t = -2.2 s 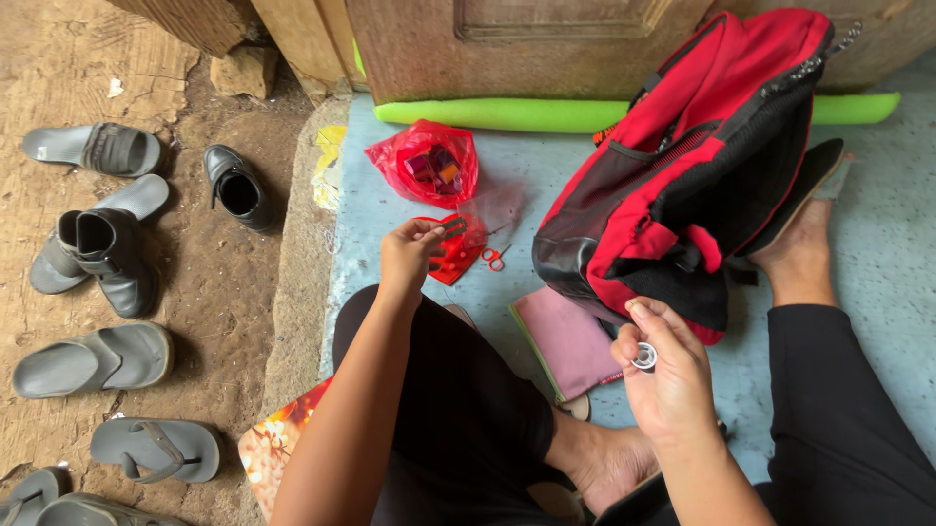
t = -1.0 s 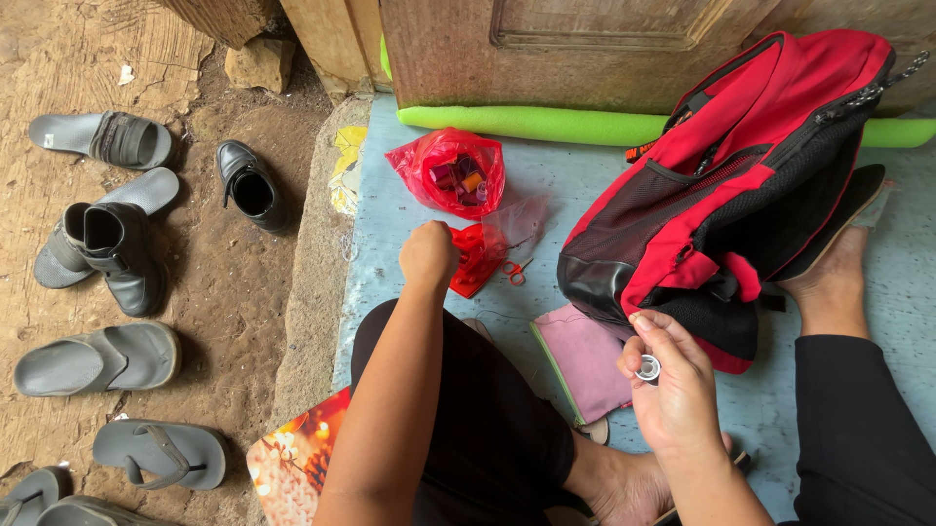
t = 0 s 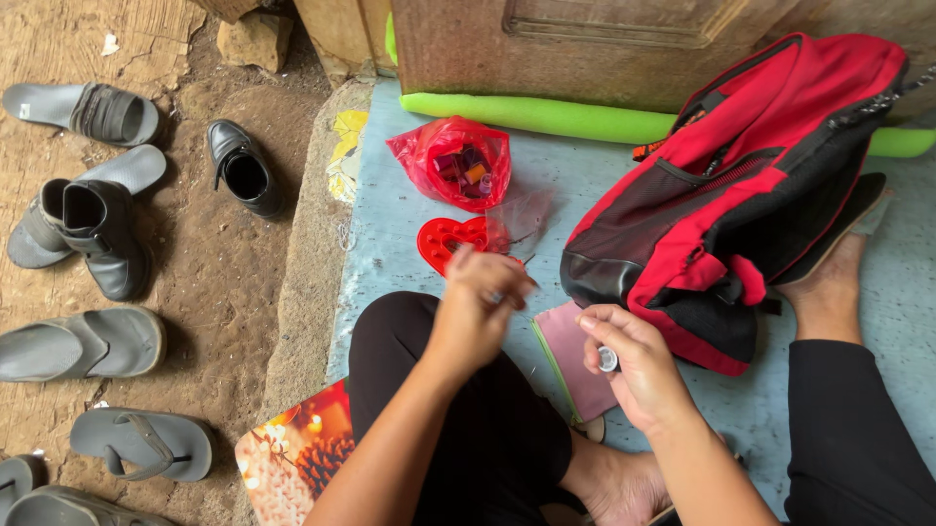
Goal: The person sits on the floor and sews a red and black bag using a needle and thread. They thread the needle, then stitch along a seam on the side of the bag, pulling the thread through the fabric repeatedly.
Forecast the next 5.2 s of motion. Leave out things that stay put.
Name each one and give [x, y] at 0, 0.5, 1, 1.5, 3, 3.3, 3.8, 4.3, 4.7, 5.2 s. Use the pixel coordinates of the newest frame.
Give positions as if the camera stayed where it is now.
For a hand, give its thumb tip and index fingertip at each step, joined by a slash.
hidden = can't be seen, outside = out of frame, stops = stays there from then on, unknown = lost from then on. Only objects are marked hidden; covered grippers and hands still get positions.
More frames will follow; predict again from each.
small spool of black thread: [605, 358] [504, 254] [463, 252] [477, 246] stops
left hand: [506, 302]/[524, 294] [432, 237]/[438, 237] [437, 230]/[443, 230] [471, 252]/[470, 256] [719, 411]/[730, 374] [710, 413]/[723, 386] [724, 476]/[755, 445] [728, 478]/[745, 455] [720, 453]/[726, 441] [694, 417]/[695, 409]
right hand: [592, 320]/[582, 321] [496, 263]/[498, 239] [472, 260]/[460, 242] [533, 304]/[528, 290] [723, 381]/[716, 371] [728, 423]/[713, 427] [749, 458]/[701, 441] [741, 459]/[711, 464] [753, 430]/[710, 430] [702, 418]/[692, 392]

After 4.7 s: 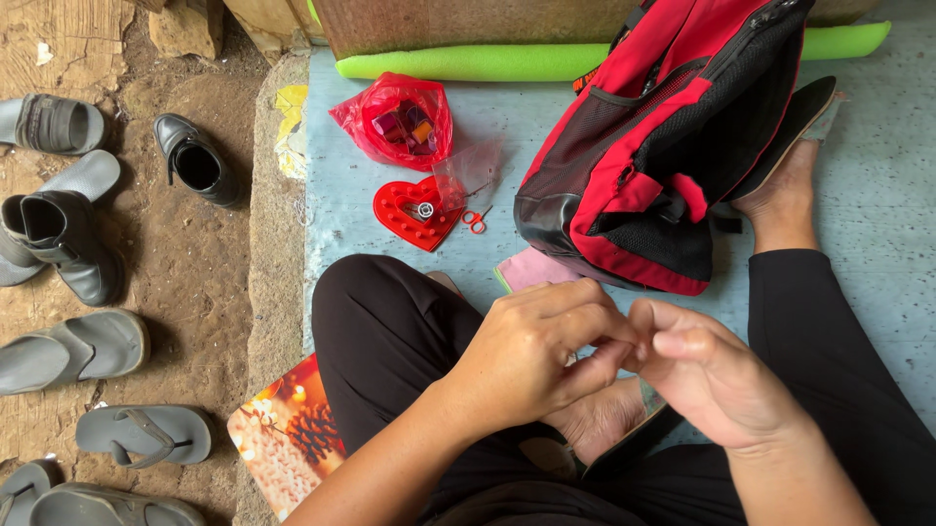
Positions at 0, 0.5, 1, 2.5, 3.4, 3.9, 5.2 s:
sewing needle: hidden [617, 322] [627, 324] [621, 319] [633, 334] [630, 332] hidden
left hand: [622, 356]/[624, 343] [599, 328]/[596, 319] [595, 332]/[604, 308] [605, 330]/[617, 313] [629, 368]/[619, 340] [619, 352]/[605, 338] [547, 293]/[538, 277]
right hand: [666, 337]/[633, 345] [627, 336]/[619, 315] [645, 331]/[643, 322] [637, 321]/[642, 310] [644, 329]/[653, 319] [643, 329]/[656, 322] [674, 322]/[655, 323]

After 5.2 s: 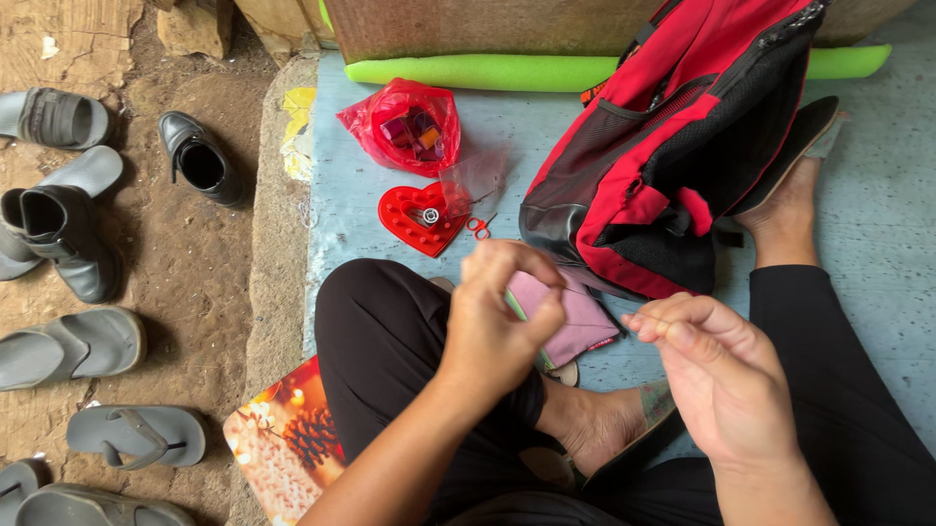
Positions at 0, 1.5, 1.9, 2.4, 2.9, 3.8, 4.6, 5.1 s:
length of black thread: [588, 324] hidden hidden [638, 324] [601, 281] [567, 262] [543, 290] [502, 285]
left hand: [554, 299]/[546, 283] [492, 238]/[489, 221] [668, 298]/[676, 287] [630, 305]/[628, 299] [546, 253]/[540, 253] [478, 234]/[474, 235] [461, 259]/[456, 226] [630, 309]/[649, 287]
right hand: [679, 330]/[660, 330] [743, 299]/[726, 307] [687, 319]/[669, 315] [679, 322]/[664, 324] [696, 321]/[681, 322] [705, 313]/[692, 317] [679, 319]/[677, 316] [654, 334]/[661, 326]

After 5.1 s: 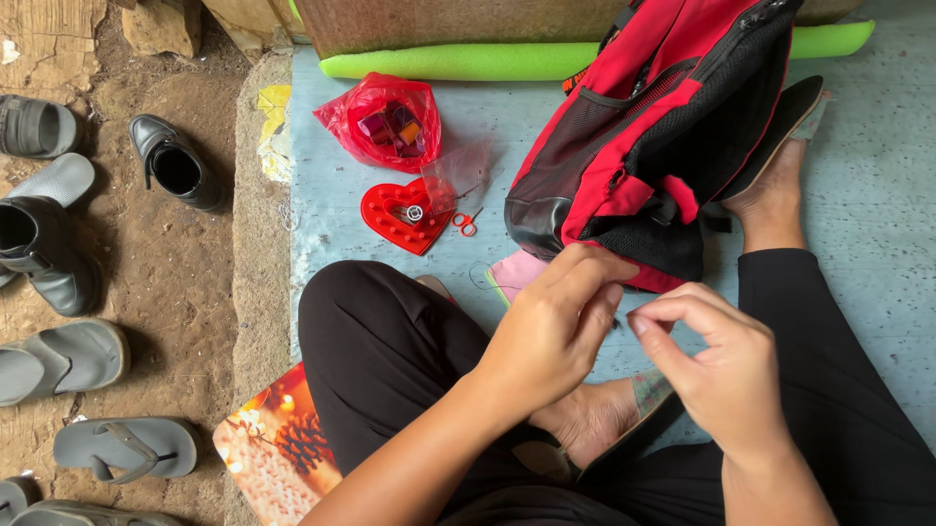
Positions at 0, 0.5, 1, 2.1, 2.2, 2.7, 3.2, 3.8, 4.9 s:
pink patterned zipper pouch: [522, 278] [522, 278] [522, 278] [543, 294] [545, 293] [550, 310] [545, 309] [542, 73] [447, 68]
sewing needle: hidden [619, 313] [546, 239] [482, 234] [482, 232] [485, 234] [484, 234] [465, 218] [471, 223]
length of black thread: [483, 281] [495, 283] [533, 290] hidden hidden hidden hidden [497, 180] hidden
left hand: [611, 300]/[629, 277] [608, 321]/[607, 315] [539, 245]/[535, 250] [477, 239]/[475, 247] [475, 238]/[475, 246] [478, 240]/[477, 248] [477, 239]/[476, 248] [446, 227]/[452, 235] [466, 230]/[468, 238]
right hand: [637, 324]/[644, 315] [626, 321]/[633, 312] [650, 246]/[652, 226] [526, 342]/[522, 315] [535, 341]/[527, 315] [583, 313]/[563, 295] [574, 323]/[571, 303] [588, 93]/[599, 81] [467, 51]/[465, 35]

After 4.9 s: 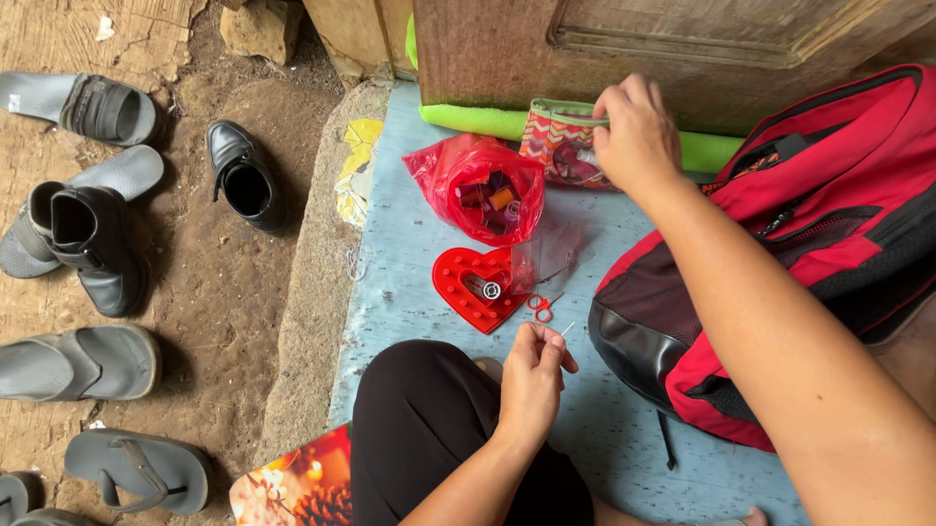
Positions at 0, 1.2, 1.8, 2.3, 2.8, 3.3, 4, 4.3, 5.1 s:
red and black backpack: [775, 256] [775, 256] [775, 256] [775, 256] [801, 265] [777, 424] [717, 474] [718, 489] [701, 482]
pink patterned zipper pouch: [572, 146] [631, 216] stops
sewing needle: [566, 329] hidden hidden hidden [662, 379] [684, 467] [619, 508] outside outside
length of black thread: hidden [582, 379] [598, 405] [615, 430] [657, 445] hidden hidden hidden hidden
left hand: [558, 336]/[558, 344] [527, 330]/[530, 334] [434, 285]/[434, 291] [547, 325]/[542, 332] [649, 382]/[644, 387] [665, 474]/[664, 478] [603, 515]/[600, 519] outside outside
right hand: [596, 128]/[598, 111] [921, 354]/[903, 368] [844, 479]/[818, 470] [800, 385]/[822, 353] [780, 390]/[782, 400] outside outside outside outside

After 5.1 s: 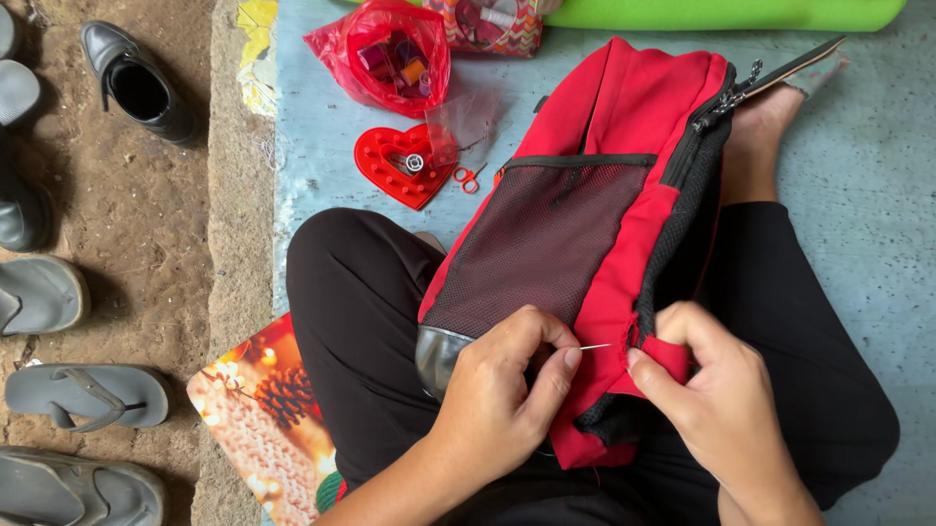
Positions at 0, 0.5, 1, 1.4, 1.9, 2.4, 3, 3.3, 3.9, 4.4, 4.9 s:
sewing needle: [594, 346] [585, 338] [594, 370] [589, 366] [599, 306] [592, 307] [598, 320] [602, 326] [608, 338] [627, 348] [589, 331]
left hand: [573, 356]/[564, 352] [565, 349]/[557, 349] [573, 368]/[563, 371] [565, 368]/[555, 370] [575, 316]/[568, 317] [571, 316]/[561, 316] [571, 318]/[556, 316] [562, 322]/[549, 321] [597, 353]/[582, 357] [608, 368]/[589, 365] [578, 351]/[568, 354]
right hand: [637, 357]/[657, 361] [625, 352]/[623, 324] [624, 338]/[617, 312] [629, 322]/[627, 302] [634, 332]/[639, 306] [608, 346]/[617, 309] [572, 342]/[613, 296] [606, 326]/[618, 326] [650, 365]/[664, 380] [618, 386]/[630, 384] [633, 378]/[644, 385]

